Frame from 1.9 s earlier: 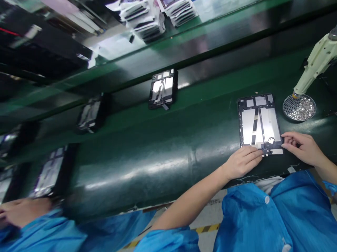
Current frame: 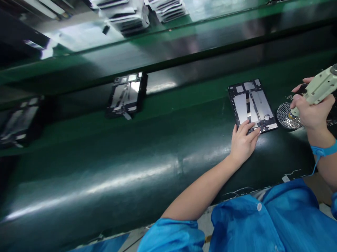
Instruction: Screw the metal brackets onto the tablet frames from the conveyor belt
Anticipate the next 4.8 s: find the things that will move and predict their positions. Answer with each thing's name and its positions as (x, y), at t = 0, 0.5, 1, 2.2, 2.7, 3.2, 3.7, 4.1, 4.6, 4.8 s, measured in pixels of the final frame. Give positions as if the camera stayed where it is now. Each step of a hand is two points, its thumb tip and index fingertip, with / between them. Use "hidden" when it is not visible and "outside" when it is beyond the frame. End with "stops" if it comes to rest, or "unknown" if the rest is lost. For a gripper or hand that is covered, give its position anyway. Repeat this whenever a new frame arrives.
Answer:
black tablet frame with silver panels: (252, 107) (252, 107) (250, 108) hidden hidden (249, 108) (248, 108) (248, 108) (246, 109) (245, 109)
pale green electric screwdriver: (319, 88) (314, 91) (312, 93) hidden hidden (301, 111) (301, 110) (300, 109) (271, 113) (271, 113)
left hand: (258, 133)/(260, 130) (258, 134)/(260, 130) (258, 134)/(261, 130) (263, 135)/(266, 128) (260, 135)/(265, 128) (252, 133)/(259, 128) (252, 132)/(258, 127) (256, 135)/(259, 127) (260, 138)/(261, 124) (261, 138)/(261, 125)

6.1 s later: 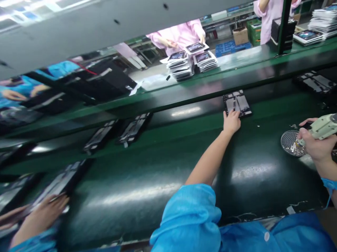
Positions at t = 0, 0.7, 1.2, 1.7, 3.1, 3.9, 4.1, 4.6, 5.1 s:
black tablet frame with silver panels: (237, 104) (215, 107) stops
black tablet frame with silver panels: (318, 83) (318, 83) (309, 82) hidden (251, 172) (253, 166) stops
pale green electric screwdriver: (323, 128) (324, 129) (327, 126) (323, 128) (303, 110) stops
left hand: (239, 119)/(241, 113) (292, 96)/(291, 100) (295, 87)/(290, 89) unknown
right hand: (298, 128)/(303, 124) (303, 133)/(306, 128) (306, 132)/(312, 123) (306, 130)/(308, 125) (280, 185)/(279, 171) (280, 179)/(278, 171) stops

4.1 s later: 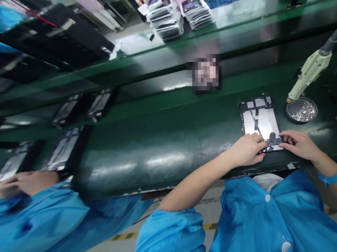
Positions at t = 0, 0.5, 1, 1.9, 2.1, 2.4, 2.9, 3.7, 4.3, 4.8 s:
black tablet frame with silver panels: (260, 123) (260, 124) (260, 124) (259, 115) (261, 104) (260, 102) stops
pale green electric screwdriver: (310, 72) (310, 72) (310, 72) (310, 72) (321, 61) (316, 75) (312, 90) (303, 95) (279, 96) (284, 96)
left hand: (263, 153)/(264, 149) (261, 152)/(263, 149) (266, 153)/(267, 150) (262, 142)/(266, 138) (265, 129)/(267, 126) (266, 127)/(268, 125) (265, 126)/(267, 123) (266, 125)/(269, 123) stops
right hand: (280, 143)/(278, 137) (280, 143)/(278, 137) (280, 143)/(279, 137) (317, 99)/(334, 81) (303, 75)/(317, 62) (298, 79)/(305, 73) (297, 94)/(302, 84) (297, 91)/(303, 83) (268, 102)/(272, 93) (269, 104)/(273, 94)

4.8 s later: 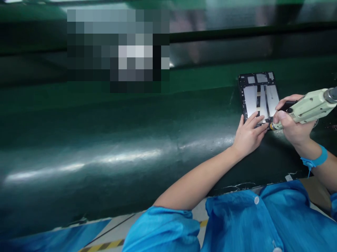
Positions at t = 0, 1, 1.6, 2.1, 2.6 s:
pale green electric screwdriver: (307, 108) (330, 106) (309, 106) (301, 109) (294, 112)
right hand: (278, 112)/(286, 101) (318, 99)/(329, 90) (285, 105)/(294, 96) unknown

